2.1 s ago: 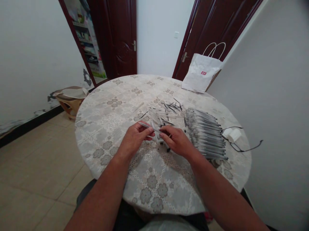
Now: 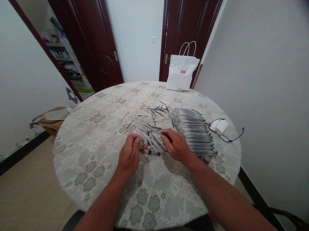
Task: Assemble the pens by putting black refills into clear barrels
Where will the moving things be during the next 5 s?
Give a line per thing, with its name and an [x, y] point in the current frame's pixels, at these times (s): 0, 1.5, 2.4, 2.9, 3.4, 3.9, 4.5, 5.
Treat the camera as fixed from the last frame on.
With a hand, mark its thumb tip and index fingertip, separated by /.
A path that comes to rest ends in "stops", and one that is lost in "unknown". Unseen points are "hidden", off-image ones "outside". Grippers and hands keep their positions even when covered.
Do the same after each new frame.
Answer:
clear pen barrel: [155, 130] [141, 142] [144, 141] [180, 138] [193, 123] hidden hidden hidden
clear pen barrel: hidden hidden hidden hidden hidden hidden [158, 139] [141, 140]
clear pen cap: [142, 142] [130, 136] [135, 137] hidden hidden hidden hidden hidden
left hand: [140, 138]/[142, 141] [130, 135]/[131, 133] [137, 137]/[137, 135] [140, 140]/[140, 139] [132, 136]/[132, 136] [126, 135]/[127, 135] [130, 134]/[131, 134] [145, 140]/[147, 139]
right hand: [163, 137]/[160, 135] [153, 150]/[150, 149] [153, 147]/[152, 149] [182, 139]/[180, 139] [198, 127]/[195, 126] [176, 132]/[174, 131] [163, 143]/[160, 137] [148, 145]/[144, 142]

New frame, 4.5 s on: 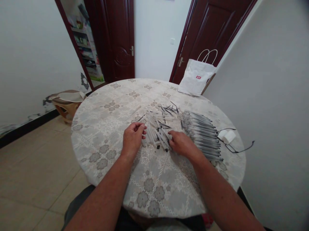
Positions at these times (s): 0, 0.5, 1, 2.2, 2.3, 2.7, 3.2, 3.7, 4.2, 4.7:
clear pen barrel: [167, 135] [154, 132] [143, 130] [141, 128] [142, 129] [149, 132] [137, 125] [136, 125] [140, 127] [147, 129]
left hand: [146, 125]/[145, 126] [159, 133]/[159, 133] [142, 123]/[142, 128] [146, 125]/[147, 128] [149, 126]/[149, 129] [155, 132]/[155, 135] [137, 122]/[141, 124] [140, 122]/[142, 125] [146, 126]/[147, 127] [153, 131]/[153, 130]
right hand: [172, 140]/[169, 135] [161, 138]/[157, 135] [171, 136]/[172, 138] [162, 140]/[163, 141] [163, 139]/[161, 139] [160, 140]/[161, 140] [169, 140]/[168, 140] [170, 151]/[167, 151] [169, 141]/[166, 140] [162, 135]/[164, 134]

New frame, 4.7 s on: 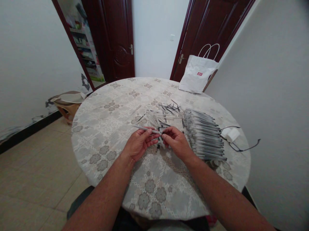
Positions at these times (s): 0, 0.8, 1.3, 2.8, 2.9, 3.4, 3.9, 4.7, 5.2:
clear pen barrel: [147, 130] [147, 130] [148, 131] [147, 132] [149, 132] [149, 132] [149, 132] [153, 131] [161, 122]
left hand: [153, 131]/[153, 130] [154, 132]/[155, 130] [156, 132]/[156, 131] [156, 133]/[156, 132] [156, 134]/[157, 132] [157, 134]/[157, 133] [157, 134]/[158, 133] [150, 128]/[149, 129] [134, 124]/[133, 124]
right hand: [163, 135]/[164, 134] [161, 137]/[162, 135] [162, 135]/[162, 136] [164, 137]/[164, 138] [164, 137]/[164, 142] [164, 136]/[165, 143] [165, 136]/[166, 143] [167, 133]/[166, 143] [170, 132]/[167, 131]

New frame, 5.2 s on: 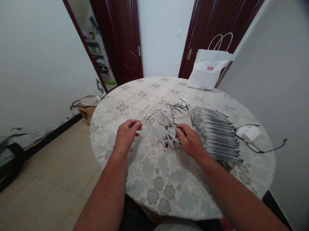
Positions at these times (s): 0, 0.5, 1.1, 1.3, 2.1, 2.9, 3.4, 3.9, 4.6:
clear pen barrel: [168, 121] [176, 118] [175, 117] [174, 117] [171, 120] [157, 132] [158, 132] stops
clear pen cap: hidden hidden hidden hidden hidden [141, 125] [146, 124] [150, 126] [151, 126]
left hand: [142, 123]/[141, 123] [163, 143]/[165, 140] [166, 148]/[168, 145] [166, 147]/[167, 145] [167, 138]/[165, 134] [141, 122]/[138, 122] [144, 121]/[143, 120] [147, 122]/[149, 122] [150, 122]/[151, 123]
right hand: [177, 131]/[175, 130] [180, 129]/[179, 126] [180, 129]/[179, 126] [179, 129]/[178, 127] [178, 130]/[177, 129] [169, 141]/[168, 141] [169, 139]/[168, 139] [170, 137]/[169, 135] [169, 135]/[169, 140]

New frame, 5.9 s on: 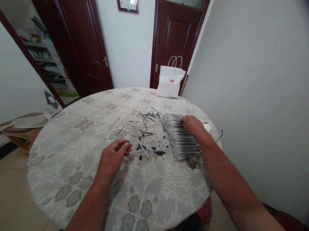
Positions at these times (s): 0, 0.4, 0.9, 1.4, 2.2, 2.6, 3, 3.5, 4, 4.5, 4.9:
clear pen barrel: hidden hidden [143, 147] [135, 142] [118, 147] [118, 146] [116, 146] [119, 144] [121, 144] [118, 145] [121, 146]
black pen refill: hidden hidden hidden hidden hidden [145, 139] [146, 143] [146, 138] [150, 142] [140, 143] [139, 144]
left hand: [130, 143]/[130, 143] [129, 143]/[129, 144] [127, 144]/[128, 145] [130, 145]/[131, 145] [120, 140]/[122, 144] [119, 140]/[122, 144] [117, 140]/[120, 144] [120, 141]/[118, 144] [123, 141]/[121, 143] [124, 142]/[121, 144] [127, 143]/[125, 144]
right hand: [184, 124]/[181, 123] [164, 136]/[162, 135] [147, 152]/[146, 148] [145, 142]/[143, 138] [152, 140]/[148, 133] [149, 141]/[148, 140] [149, 144]/[146, 143] [141, 144]/[143, 142] [140, 146]/[142, 143] [150, 136]/[144, 139] [146, 138]/[148, 137]

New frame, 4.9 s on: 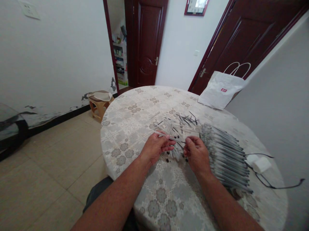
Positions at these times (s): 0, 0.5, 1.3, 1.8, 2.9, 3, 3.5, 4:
clear pen barrel: [164, 136] [169, 139] [158, 131] [157, 130] [164, 136] stops
small black pen plug: hidden hidden hidden [190, 151] [180, 142] stops
left hand: [171, 136]/[166, 136] [172, 137]/[170, 138] [160, 128]/[158, 132] [163, 130]/[161, 132] [170, 136]/[168, 136] stops
right hand: [188, 138]/[187, 138] [191, 138]/[184, 133] [185, 151]/[183, 150] [192, 153]/[190, 153] [181, 144]/[181, 142] [181, 144]/[182, 142] stops

